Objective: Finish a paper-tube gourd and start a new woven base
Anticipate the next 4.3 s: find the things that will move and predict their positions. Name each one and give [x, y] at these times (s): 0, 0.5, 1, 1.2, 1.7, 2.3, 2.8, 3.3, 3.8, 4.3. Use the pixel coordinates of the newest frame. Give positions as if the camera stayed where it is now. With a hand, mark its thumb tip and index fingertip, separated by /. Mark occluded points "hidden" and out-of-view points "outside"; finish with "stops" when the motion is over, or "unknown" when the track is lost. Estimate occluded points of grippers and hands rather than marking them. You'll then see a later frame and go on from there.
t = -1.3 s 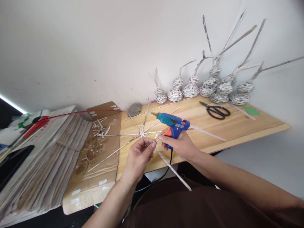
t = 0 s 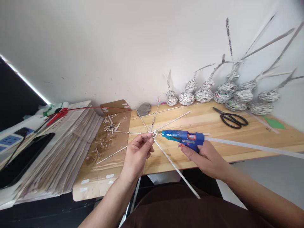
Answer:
blue hot glue gun: [185, 137] [184, 137] [184, 137] [184, 137] [184, 137] [181, 126] [180, 124] [179, 128] stops
long rolled paper weaving strands: [154, 135] [154, 135] [154, 136] [154, 135] [155, 136] [155, 137] [156, 137] [156, 138] [159, 139] [159, 140]
left hand: [155, 139]/[153, 136] [155, 139]/[153, 137] [156, 141]/[153, 138] [155, 140]/[153, 137] [155, 141]/[153, 138] [154, 142]/[152, 140] [156, 141]/[155, 140] [156, 142]/[155, 139] [159, 144]/[159, 143] [158, 144]/[158, 139]
right hand: [181, 148]/[177, 146] [180, 148]/[174, 146] [180, 148]/[175, 146] [180, 148]/[173, 140] [181, 147]/[177, 146] [176, 134]/[177, 135] [162, 135]/[163, 139] [160, 141]/[161, 139] [160, 138]/[163, 141] [159, 140]/[162, 142]

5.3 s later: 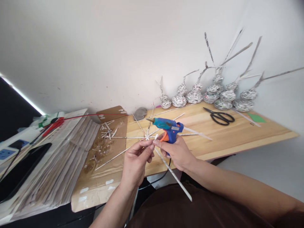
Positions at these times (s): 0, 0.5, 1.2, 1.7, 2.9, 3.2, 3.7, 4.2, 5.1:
left hand: [155, 146]/[153, 142] [155, 146]/[154, 142] [154, 145]/[153, 142] [152, 144]/[151, 141] [150, 145]/[149, 143] [152, 146]/[152, 144] [152, 146]/[152, 144] [150, 145]/[150, 143] [148, 145]/[148, 143]
right hand: [154, 140]/[157, 142] [154, 140]/[158, 141] [153, 139]/[158, 141] [156, 137]/[158, 136] [158, 138]/[159, 139] [156, 139]/[159, 140] [156, 139]/[159, 141] [157, 138]/[159, 139] [154, 139]/[157, 141]

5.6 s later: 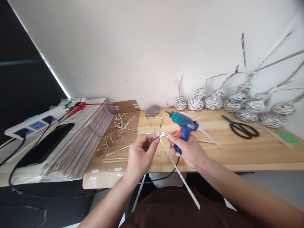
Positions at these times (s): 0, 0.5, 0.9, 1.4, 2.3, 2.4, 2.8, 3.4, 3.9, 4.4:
blue hot glue gun: [184, 124] [182, 122] [181, 122] [181, 123] [183, 130] [182, 131] [184, 128] [184, 129] stops
long rolled paper weaving strands: [161, 136] [161, 135] [161, 136] [161, 137] [153, 130] [152, 129] [154, 130] [155, 129] [156, 129] [157, 130]
left hand: [159, 140]/[158, 139] [159, 139]/[159, 139] [160, 140]/[159, 140] [161, 141]/[160, 140] [152, 134]/[151, 134] [152, 134]/[151, 134] [153, 134]/[153, 136] [154, 134]/[153, 135] stops
right hand: [167, 135]/[171, 141] [163, 136]/[165, 136] [163, 136]/[165, 136] [163, 136]/[164, 137] [169, 140]/[170, 143] [169, 140]/[170, 144] [170, 138]/[175, 148] [172, 140]/[173, 142] [172, 142]/[175, 145] [176, 143]/[176, 143]

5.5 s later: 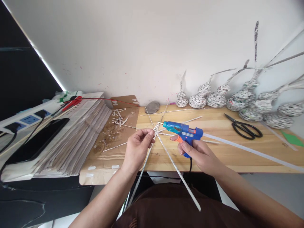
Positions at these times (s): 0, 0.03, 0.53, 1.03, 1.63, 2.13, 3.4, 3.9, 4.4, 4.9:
blue hot glue gun: [184, 132] [186, 132] [184, 138] [184, 139] [184, 142] [188, 143] [184, 143] [187, 142] [187, 143] [190, 128]
long rolled paper weaving strands: [155, 127] [155, 127] [155, 127] [155, 126] [156, 127] [155, 128] [155, 129] [156, 129] [155, 130] [128, 127]
left hand: [154, 132]/[154, 134] [154, 132]/[154, 134] [153, 131]/[153, 133] [154, 131]/[153, 132] [156, 131]/[156, 133] [155, 132]/[154, 133] [156, 133]/[153, 137] [155, 134]/[153, 136] [155, 134]/[153, 137] [127, 134]/[125, 135]
right hand: [182, 142]/[174, 142] [182, 143]/[174, 141] [180, 150]/[176, 148] [181, 149]/[178, 148] [181, 151]/[178, 149] [183, 152]/[181, 148] [181, 152]/[177, 147] [182, 151]/[177, 145] [181, 153]/[176, 147] [185, 139]/[184, 141]

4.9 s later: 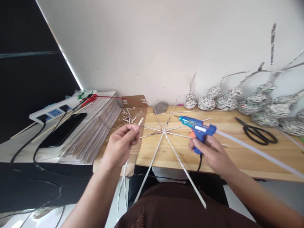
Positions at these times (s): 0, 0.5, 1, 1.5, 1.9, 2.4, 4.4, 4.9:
blue hot glue gun: [199, 128] [186, 142] [155, 141] [124, 132] [122, 129] [124, 128] [124, 131] [124, 131]
long rolled paper weaving strands: [140, 123] [110, 151] [94, 177] [111, 189] [113, 165] [115, 165] [125, 159] [114, 157]
star-shaped paper tube base: [163, 131] [163, 131] [163, 131] [163, 131] [163, 131] [163, 131] [187, 127] [202, 110]
left hand: [139, 129]/[137, 130] [107, 158]/[107, 158] [91, 183]/[94, 184] [108, 191]/[110, 191] [110, 168]/[111, 172] [113, 167]/[114, 169] [123, 163]/[120, 160] [147, 136]/[146, 137]
right hand: [193, 138]/[192, 140] [184, 153]/[180, 152] [148, 151]/[142, 156] [118, 134]/[115, 140] [120, 130]/[115, 136] [120, 131]/[118, 134] [184, 118]/[183, 118] [199, 106]/[199, 106]

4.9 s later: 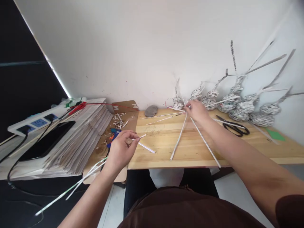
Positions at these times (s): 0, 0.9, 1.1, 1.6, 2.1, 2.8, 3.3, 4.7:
long rolled paper weaving strands: [105, 161] [126, 135] [124, 135] [123, 134] [122, 133] [121, 133] [123, 133] [123, 136]
star-shaped paper tube base: [187, 111] [180, 110] stops
left hand: [138, 138]/[137, 139] [150, 116]/[151, 116] [148, 116]/[149, 116] [147, 115]/[147, 115] [148, 115]/[148, 115] [147, 114]/[147, 115] [149, 115]/[149, 115] [153, 117]/[154, 117]
right hand: [185, 108]/[185, 107] [164, 114]/[165, 116] [151, 112]/[153, 115] [150, 112]/[151, 112] [151, 112]/[151, 112] [149, 110]/[151, 113] [156, 114]/[153, 113] [156, 112]/[157, 114]

